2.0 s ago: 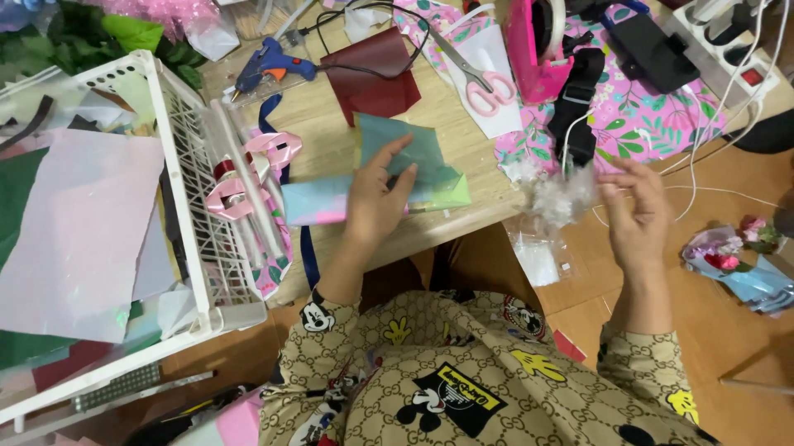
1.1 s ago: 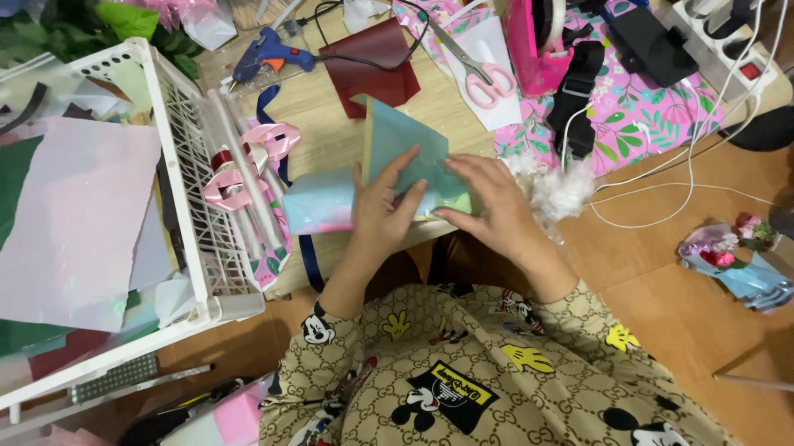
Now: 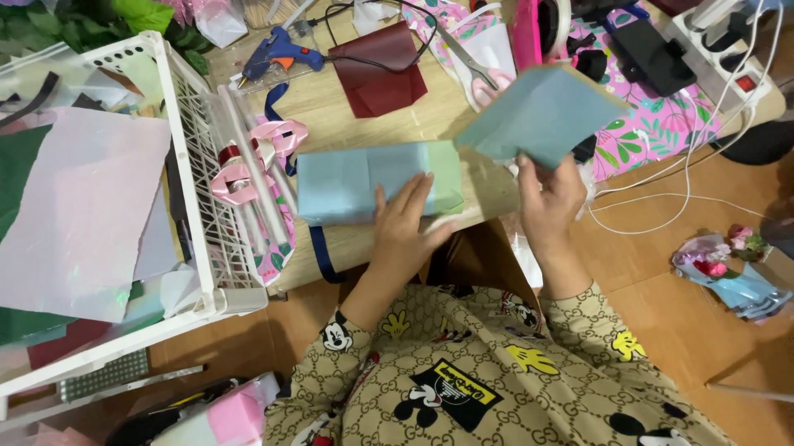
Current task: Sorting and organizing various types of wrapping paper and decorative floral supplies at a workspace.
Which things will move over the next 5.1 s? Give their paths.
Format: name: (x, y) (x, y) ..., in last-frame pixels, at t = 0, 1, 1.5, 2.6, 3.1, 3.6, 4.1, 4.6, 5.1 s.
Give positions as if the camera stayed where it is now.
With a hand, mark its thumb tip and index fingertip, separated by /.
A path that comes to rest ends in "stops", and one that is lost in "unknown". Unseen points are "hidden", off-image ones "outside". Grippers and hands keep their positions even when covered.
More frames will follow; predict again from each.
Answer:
teal paper sheet with gold border: (546, 118) (437, 164) (433, 185) (187, 150) (69, 225) (114, 189) stops
box wrapped in blue, pink and green paper: (378, 181) (378, 181) (378, 181) (378, 181) (378, 181) (408, 160) (437, 204) (440, 214) (446, 239)
left hand: (459, 225)/(431, 176) (465, 206)/(470, 186) (471, 222)/(470, 205) (245, 203)/(242, 167) (73, 231)/(116, 220) (416, 260)/(352, 211) (443, 246)/(451, 220) (440, 219)/(398, 163) (453, 203)/(415, 166)
right hand: (527, 157)/(538, 159) (476, 204)/(475, 200) (576, 140)/(573, 135) (536, 169)/(544, 155) (436, 227)/(439, 150) (457, 217)/(479, 150) (479, 213)/(495, 155) (454, 209)/(492, 139) (462, 185)/(445, 171)

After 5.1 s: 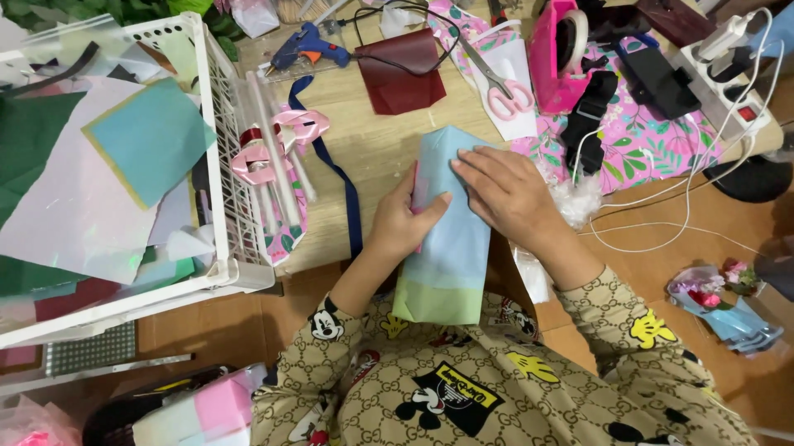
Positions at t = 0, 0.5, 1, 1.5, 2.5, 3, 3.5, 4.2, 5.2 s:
box wrapped in blue, pink and green paper: (447, 229) (437, 237) (436, 236) (438, 239) (422, 230) (427, 212) (426, 201) (455, 195) (447, 189)
left hand: (456, 196)/(422, 161) (451, 197)/(426, 173) (461, 209)/(427, 170) (469, 216)/(435, 173) (451, 222)/(422, 162) (433, 207)/(403, 151) (406, 177)/(394, 147) (447, 213)/(413, 170) (467, 233)/(413, 196)
right hand: (465, 180)/(451, 164) (450, 180)/(447, 179) (455, 185)/(455, 183) (458, 189)/(458, 186) (465, 192)/(462, 193) (542, 131)/(542, 129) (572, 214)/(570, 202) (466, 203)/(506, 134) (478, 177)/(474, 153)

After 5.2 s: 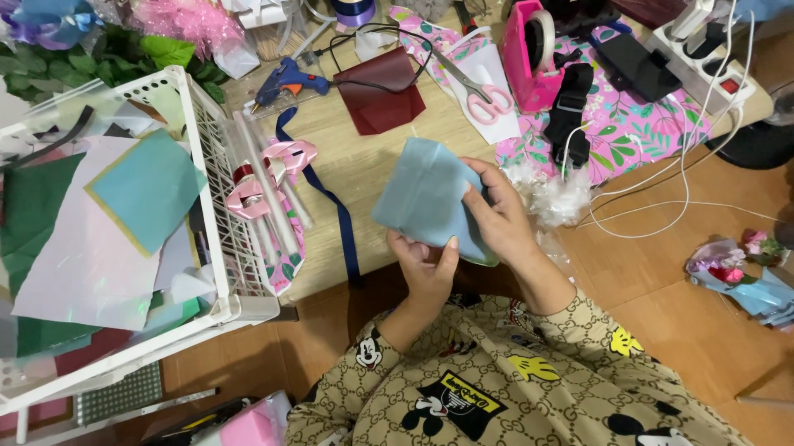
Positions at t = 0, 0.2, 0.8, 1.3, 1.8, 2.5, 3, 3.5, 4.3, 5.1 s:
box wrapped in blue, pink and green paper: (434, 201) (436, 201) (437, 196) (432, 222) (413, 231) (410, 227) (415, 230) (421, 227) (421, 237) (421, 229)
left hand: (461, 241)/(404, 210) (454, 240)/(406, 214) (453, 219)/(394, 170) (446, 220)/(433, 167) (436, 218)/(436, 174) (434, 213)/(434, 173) (441, 219)/(437, 175) (445, 216)/(450, 154) (443, 219)/(445, 172) (434, 217)/(430, 165)
right hand: (464, 185)/(457, 161) (462, 179)/(463, 152) (464, 200)/(478, 133) (476, 179)/(487, 134) (471, 175)/(459, 162) (456, 167)/(452, 159) (452, 159)/(455, 157) (466, 149)/(465, 146) (449, 165)/(446, 162) (470, 143)/(462, 129)

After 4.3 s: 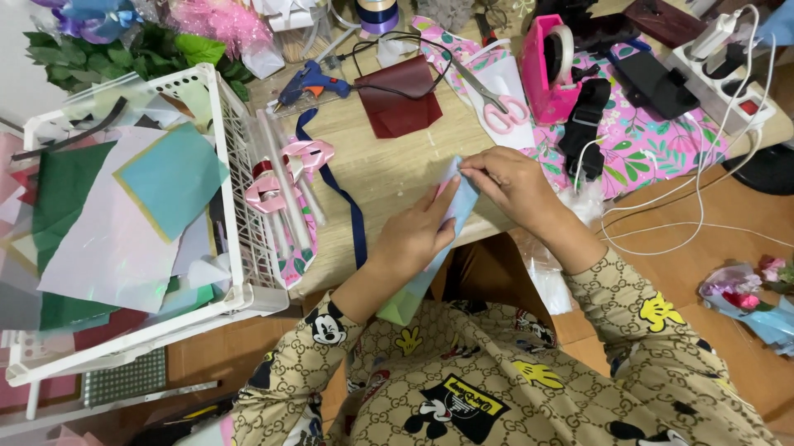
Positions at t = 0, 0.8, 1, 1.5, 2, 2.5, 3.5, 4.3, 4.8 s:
box wrapped in blue, pink and green paper: (431, 240) (432, 233) (433, 220) (409, 166) (401, 167) stops
left hand: (454, 223)/(458, 178) (445, 221)/(444, 170) (439, 214)/(444, 170) (423, 192)/(462, 156) (429, 197)/(414, 177) (444, 209)/(439, 199) (462, 225)/(452, 208) (465, 213)/(448, 188) (450, 211)/(447, 196)
right hand: (463, 171)/(460, 168) (484, 151)/(477, 137) (515, 151)/(502, 140) (490, 189)/(488, 167) (464, 206)/(463, 186) (451, 215)/(451, 196) (597, 205)/(597, 195) (585, 202)/(600, 205) (582, 193)/(615, 170)

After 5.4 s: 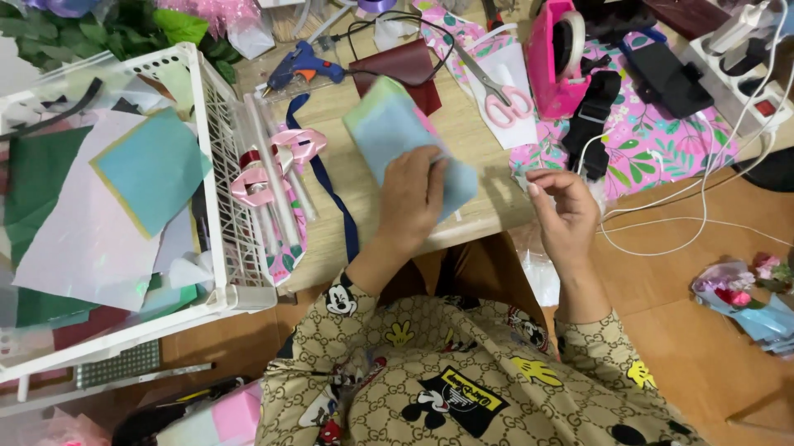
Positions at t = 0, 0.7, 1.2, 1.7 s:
box wrapped in blue, pink and green paper: (407, 146) (432, 176) (422, 160) (416, 160)
left hand: (444, 162)/(442, 158) (438, 197)/(418, 168) (453, 195)/(395, 158) (451, 198)/(398, 163)
right hand: (530, 185)/(537, 184) (488, 203)/(514, 170) (484, 208)/(553, 151) (466, 245)/(477, 232)

